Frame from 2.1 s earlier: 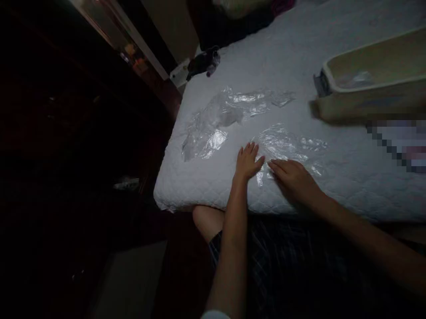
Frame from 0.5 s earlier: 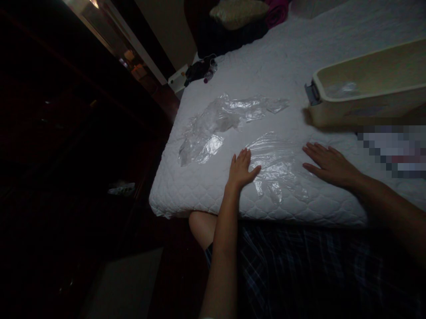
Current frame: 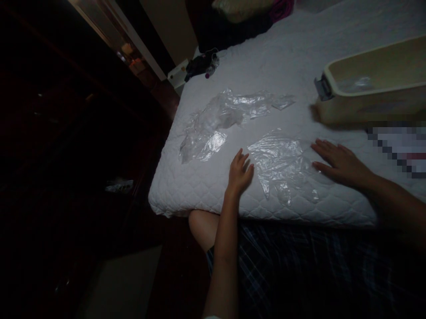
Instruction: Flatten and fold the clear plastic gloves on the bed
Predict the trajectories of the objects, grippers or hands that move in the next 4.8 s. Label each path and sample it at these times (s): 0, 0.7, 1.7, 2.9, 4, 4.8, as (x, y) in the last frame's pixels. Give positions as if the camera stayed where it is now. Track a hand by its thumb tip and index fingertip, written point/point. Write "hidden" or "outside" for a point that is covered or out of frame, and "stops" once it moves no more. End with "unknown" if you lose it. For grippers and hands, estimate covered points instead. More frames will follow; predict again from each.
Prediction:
clear plastic glove: (283, 164) (281, 162) (280, 161) (277, 160) stops
left hand: (252, 165)/(249, 154) (257, 178)/(260, 175) (261, 181)/(263, 179) (259, 177)/(258, 177) (260, 176)/(257, 175) (260, 179)/(261, 177)
right hand: (313, 163)/(311, 146) (287, 183)/(278, 176) (267, 187)/(264, 184) (269, 175)/(269, 169) (270, 184)/(262, 179) (271, 200)/(261, 178)

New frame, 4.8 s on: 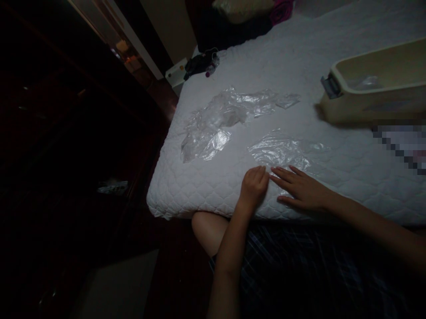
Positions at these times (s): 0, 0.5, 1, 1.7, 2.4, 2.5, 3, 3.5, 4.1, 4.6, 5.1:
left hand: (267, 177)/(268, 176) (270, 181)/(270, 179) (275, 186)/(277, 182) (273, 186)/(274, 182) (273, 186)/(274, 184) (273, 187)/(275, 183) (274, 186)/(280, 179) (273, 186)/(274, 183) (272, 187)/(276, 181) (279, 190)/(279, 179) (289, 191)/(290, 181)
right hand: (279, 200)/(268, 177) (282, 190)/(274, 176) (289, 184)/(278, 174) (300, 192)/(284, 189) (288, 180)/(285, 178) (287, 177)/(284, 175) (283, 173)/(278, 164) (280, 182)/(271, 170) (289, 176)/(281, 166) (311, 185)/(299, 178) (310, 182)/(297, 178)

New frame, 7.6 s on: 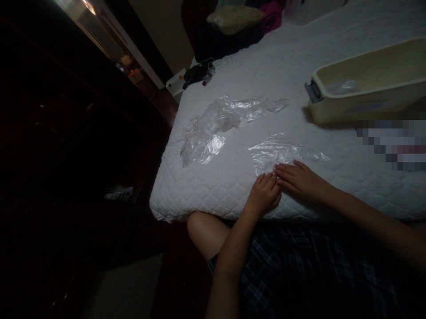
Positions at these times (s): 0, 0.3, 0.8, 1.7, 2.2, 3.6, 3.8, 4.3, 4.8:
left hand: (279, 191)/(279, 184) (279, 192)/(280, 179) (292, 191)/(293, 178) (293, 193)/(292, 179) (293, 193)/(293, 181) (289, 190)/(286, 178) (288, 191)/(287, 178) (302, 177)/(295, 165) (299, 176)/(294, 166)
right hand: (279, 182)/(271, 173) (297, 173)/(287, 168) (316, 175)/(305, 171) (306, 172)/(298, 168) (298, 169)/(294, 163) (300, 173)/(288, 169) (312, 159)/(304, 150) (320, 156)/(323, 156) (318, 155)/(320, 158)

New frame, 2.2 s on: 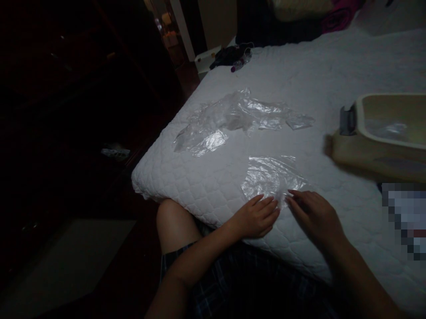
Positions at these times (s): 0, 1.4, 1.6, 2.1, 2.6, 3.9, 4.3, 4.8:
left hand: (273, 224)/(279, 212) (270, 219)/(273, 205) (268, 220)/(274, 206) (289, 213)/(288, 196) (287, 210)/(286, 196) (290, 217)/(289, 203) (292, 220)/(291, 206) (292, 220)/(290, 206)
right hand: (289, 202)/(288, 193) (289, 207)/(278, 197) (310, 198)/(305, 185) (321, 197)/(324, 197) (318, 197)/(319, 200) (318, 193)/(313, 183) (330, 185)/(308, 185) (330, 185)/(317, 183)

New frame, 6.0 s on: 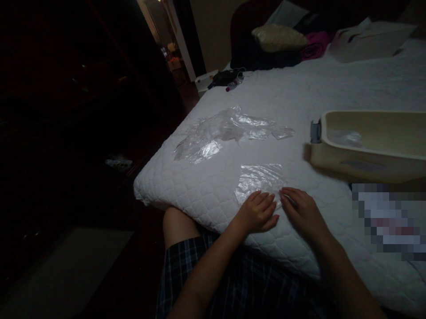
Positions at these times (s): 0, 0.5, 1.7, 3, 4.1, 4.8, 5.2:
clear plastic glove: (263, 183) (262, 183) (262, 188) (260, 192) (260, 194) stops
left hand: (277, 219)/(277, 205) (276, 217)/(277, 203) (242, 176)/(242, 176) (242, 181)/(242, 180) (238, 179)/(241, 178) (238, 176)/(241, 175) (251, 202)/(254, 186)
right hand: (282, 199)/(278, 193) (281, 199)/(278, 193) (287, 181)/(287, 180) (284, 188)/(287, 187) (285, 188)/(286, 186) (260, 216)/(253, 194) (260, 217)/(254, 192)

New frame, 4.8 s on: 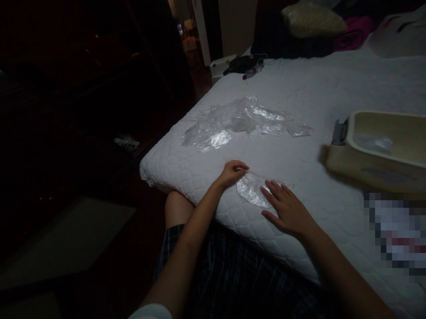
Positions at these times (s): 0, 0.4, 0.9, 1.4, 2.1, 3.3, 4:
clear plastic glove: (261, 190) (263, 191) (262, 190) (259, 189) (265, 189) (264, 191) (271, 194)
left hand: (245, 170)/(248, 169) (255, 197)/(261, 181) (254, 196)/(256, 179) (241, 186)/(243, 169) (239, 180)/(238, 182) (247, 186)/(245, 180) (241, 186)/(246, 187)
right hand: (262, 212)/(259, 189) (262, 212)/(260, 188) (273, 198)/(271, 181) (271, 200)/(274, 178) (290, 189)/(290, 199) (283, 189)/(286, 187) (308, 188)/(301, 178)

